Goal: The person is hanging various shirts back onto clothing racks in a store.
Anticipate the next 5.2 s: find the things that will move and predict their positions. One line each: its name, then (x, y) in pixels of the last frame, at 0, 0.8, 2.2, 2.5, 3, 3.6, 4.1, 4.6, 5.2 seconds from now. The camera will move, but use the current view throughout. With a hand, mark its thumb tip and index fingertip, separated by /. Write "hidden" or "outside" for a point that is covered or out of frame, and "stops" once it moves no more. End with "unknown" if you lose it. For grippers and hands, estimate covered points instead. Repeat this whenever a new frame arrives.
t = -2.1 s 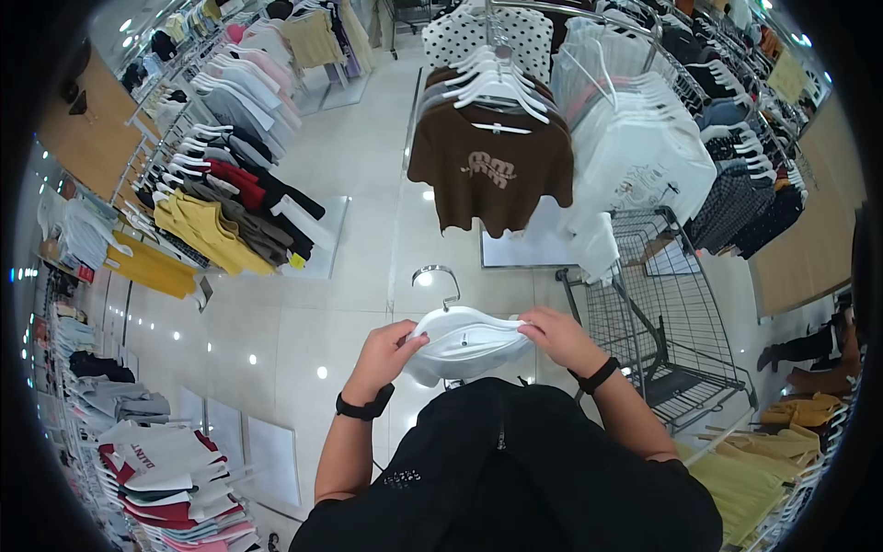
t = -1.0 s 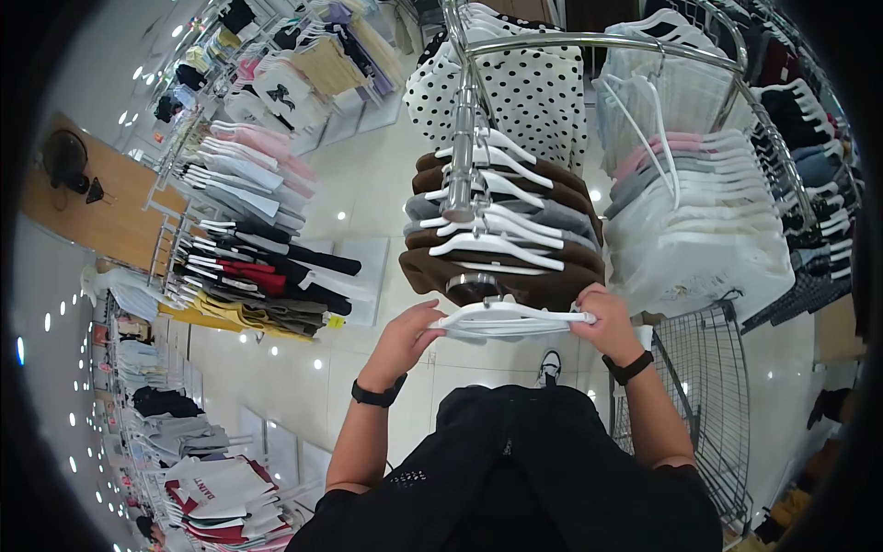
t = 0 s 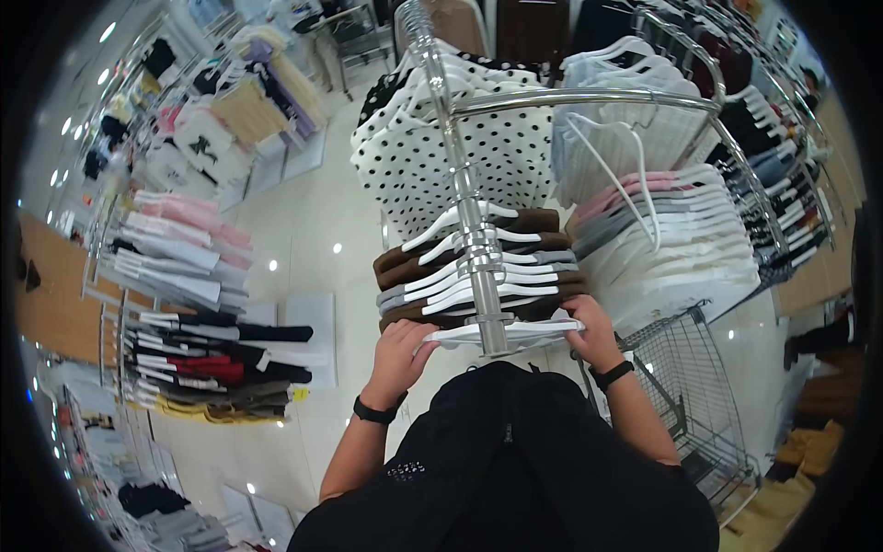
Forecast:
white short-sleeved top: (517, 341) (496, 352) stops
white plastic hanger: (625, 155) (611, 150) (731, 465) (715, 475) (686, 476) (708, 470) (756, 431) (693, 528) (662, 505)
white short-sleeved top: (616, 373) (616, 373) (616, 373) (616, 373) (619, 373) (690, 425) (630, 513) (611, 548) (562, 550)
left hand: (436, 345)/(432, 332) (440, 429)/(437, 429) (461, 486)/(463, 487) (542, 480)/(541, 479) (619, 408)/(615, 403) (700, 457)/(706, 427) outside/(602, 538) outside outside
right hand: (567, 326)/(573, 314) (631, 220)/(638, 199) (692, 491)/(690, 489) (675, 499)/(674, 493) (660, 507)/(656, 503) (688, 494)/(690, 479) (733, 463)/(730, 459) outside (639, 541)/(635, 534)

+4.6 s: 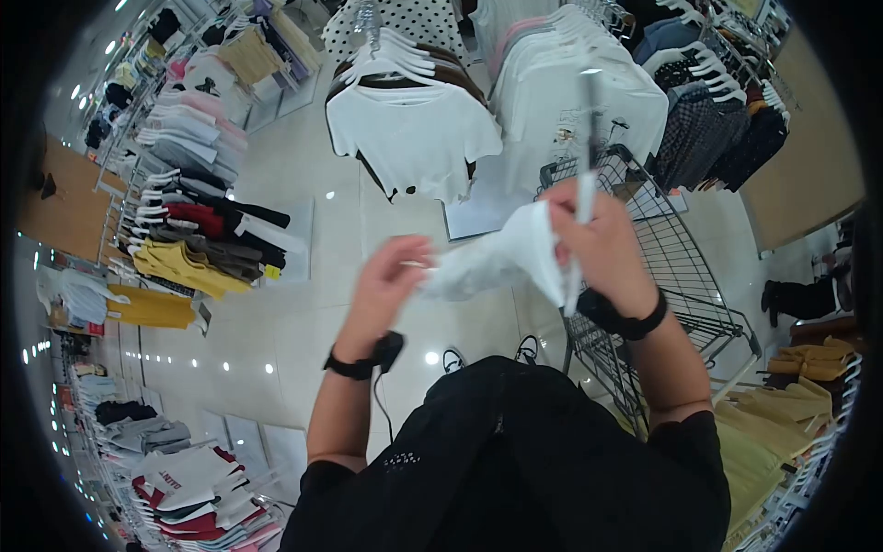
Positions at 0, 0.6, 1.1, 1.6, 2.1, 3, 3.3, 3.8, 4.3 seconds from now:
white plastic hanger: (586, 186) (542, 189) (482, 202) (456, 207) (478, 219) (597, 228) (604, 246) (644, 237) (459, 155)
white short-sleeved top: (497, 258) (434, 256) (341, 234) (387, 285) (449, 289) (489, 276) (476, 297) (462, 286) (448, 309)
left hand: (424, 269)/(427, 239) (392, 172)/(414, 164) (258, 163)/(296, 146) (326, 220)/(342, 237) (449, 317)/(442, 295) (413, 278)/(423, 266) (408, 276)/(415, 278) (449, 260)/(465, 258) (413, 283)/(431, 276)
right hand: (546, 209)/(538, 208) (527, 236)/(518, 226) (449, 296)/(446, 263) (431, 303)/(435, 294) (438, 284)/(450, 293) (540, 244)/(551, 266) (572, 264)/(573, 268) (657, 286)/(643, 265) (590, 220)/(533, 252)

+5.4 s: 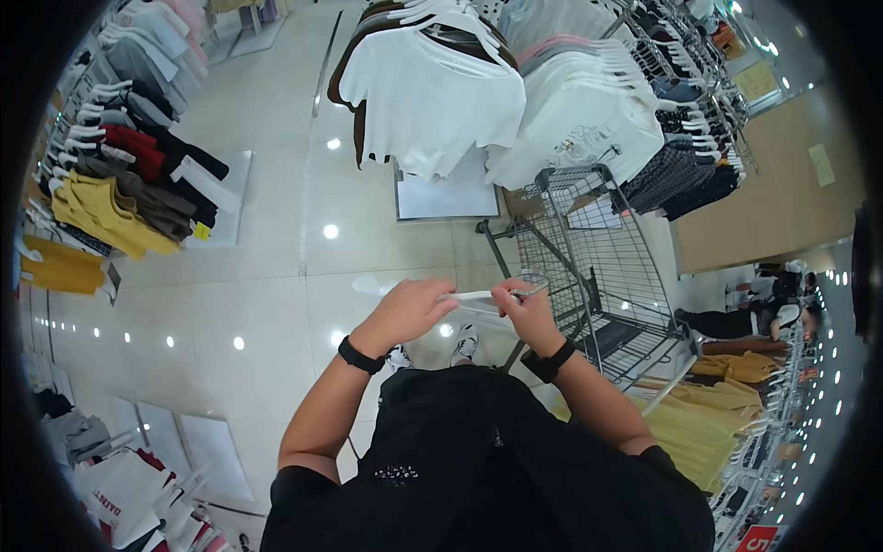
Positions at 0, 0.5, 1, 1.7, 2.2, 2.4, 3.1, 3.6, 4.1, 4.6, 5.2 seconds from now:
white plastic hanger: (476, 295) (434, 272) (449, 181) (444, 58) (449, 54) (450, 51) (444, 48) stops
white short-sleeved top: (462, 308) (417, 311) (432, 243) (414, 113) (426, 117) (430, 119) (411, 114) stops
left hand: (452, 298)/(447, 297) (394, 281)/(381, 285) (418, 184)/(402, 192) (410, 57)/(399, 59) (418, 52)/(409, 51) (423, 52)/(412, 49) (334, 316)/(329, 313) (435, 264)/(432, 259) (583, 247)/(573, 238) (579, 249)/(566, 247) (465, 246)/(459, 251)
right hand: (491, 292)/(492, 296) (500, 293)/(497, 289) (490, 207)/(493, 210) (487, 73)/(491, 76) (490, 65)/(493, 67) (492, 65)/(497, 67) (502, 310)/(508, 303) (574, 332)/(583, 328) (577, 328)/(578, 321) stops

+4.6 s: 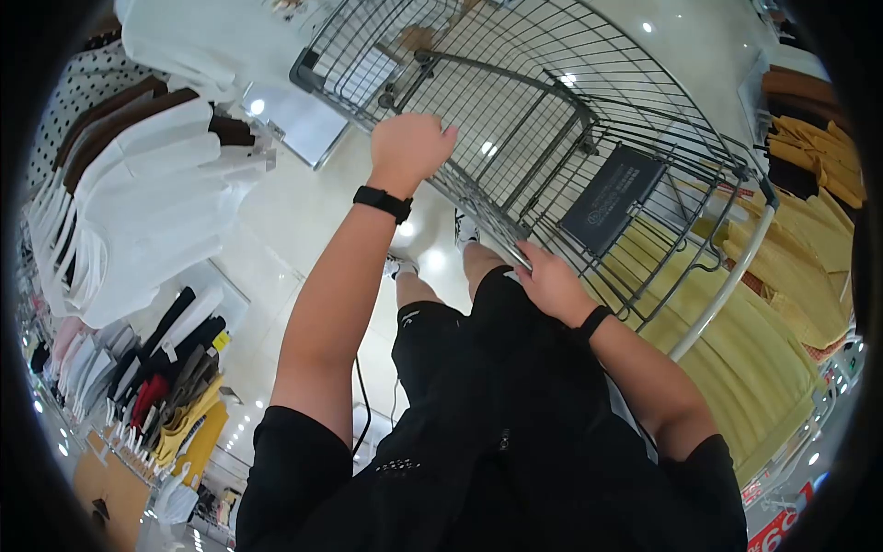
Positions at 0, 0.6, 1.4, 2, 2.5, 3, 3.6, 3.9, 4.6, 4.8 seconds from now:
white short-sleeved top: (166, 221) (166, 221) (166, 221) (144, 241) (163, 231) (195, 253) (247, 259) (259, 283) (230, 219) (250, 158)
left hand: (452, 127)/(432, 136) (320, 247)/(324, 249) (297, 331)/(306, 330) (209, 311)/(208, 305) (100, 332)/(97, 322) (131, 343)/(130, 341) (202, 304)/(207, 303) (238, 311)/(246, 308) (354, 384)/(360, 379) (345, 377)/(350, 373)
right hand: (520, 267)/(521, 243) (519, 261)/(522, 243) (447, 203)/(457, 175) (84, 210)/(75, 195) (98, 187)/(95, 183) (191, 195)/(199, 192) (239, 249)/(247, 249) (237, 341)/(237, 322) (250, 46)/outside (403, 167)/(402, 119)

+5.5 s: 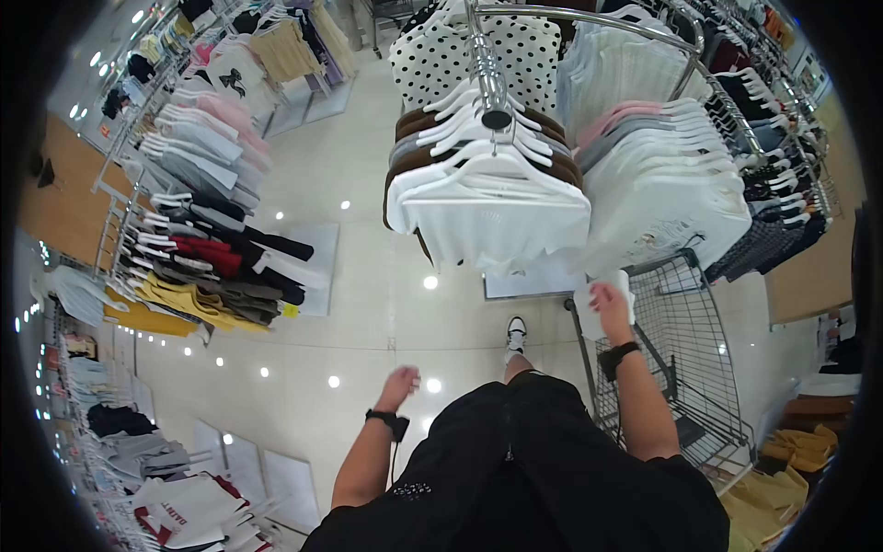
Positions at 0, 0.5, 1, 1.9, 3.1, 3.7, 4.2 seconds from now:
white short-sleeved top: (490, 225) (485, 230) (480, 249) (509, 330) (619, 300) stops
white plastic hanger: (486, 150) (486, 150) (486, 150) (486, 150) (506, 161) (561, 242) (571, 249)
white plastic hanger: (497, 170) (497, 170) (497, 170) (497, 170) (506, 178) (549, 250) (565, 256)
left hand: (412, 362)/(417, 363) (376, 199)/(377, 181) (384, 210)/(390, 211) (516, 293)/(528, 293) (478, 210)/(455, 160) (507, 221)/(494, 211) (519, 251)/(519, 243)
right hand: (601, 282)/(595, 281) (581, 208)/(574, 203) (576, 235)/(576, 236) (531, 327)/(529, 314) (591, 400)/(590, 400) (644, 349)/(636, 342) (609, 342)/(619, 319)

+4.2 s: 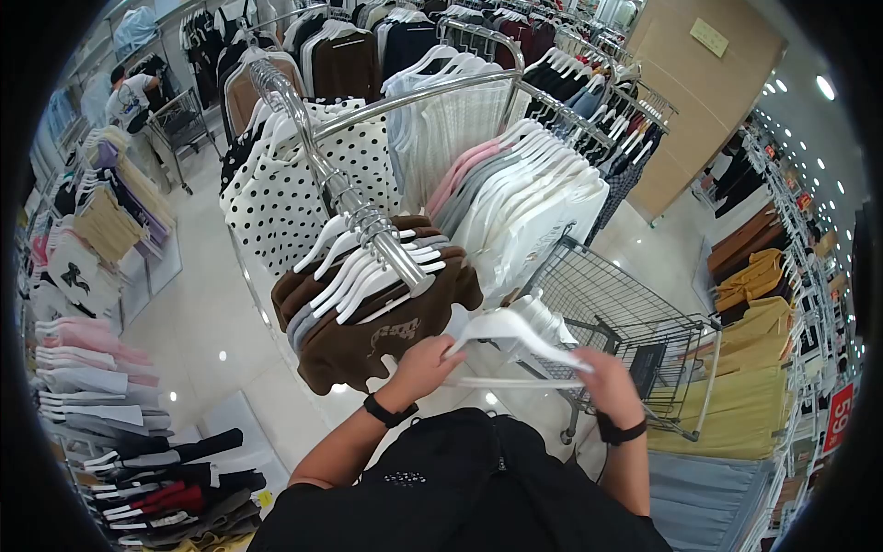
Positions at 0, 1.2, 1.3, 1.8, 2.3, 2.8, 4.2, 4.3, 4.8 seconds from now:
white plastic hanger: (508, 327) (448, 144) stops
white plastic hanger: (504, 334) (456, 145) stops
brown printed crop top: (390, 335) (390, 335) (390, 335) (392, 329) (388, 347) (397, 361) (400, 381) (404, 379) (433, 364)
white plastic hanger: (375, 283) (375, 283) (375, 283) (375, 283) (378, 298) (388, 301) (390, 320) (396, 321) (422, 313)
left hand: (459, 351)/(452, 342) (376, 418)/(376, 419) (346, 402)/(347, 402) (314, 354)/(307, 344) (296, 367)/(293, 354) (295, 363)/(299, 357) (312, 406)/(314, 396) (315, 395)/(315, 381) (335, 357)/(344, 355)
right hand: (580, 369)/(576, 349) (501, 188)/(502, 173) (503, 178)/(505, 163) (465, 263)/(458, 254) (472, 286)/(468, 278) (496, 317)/(491, 309) (480, 316)/(471, 316) (484, 320)/(474, 319) (514, 309)/(506, 312)

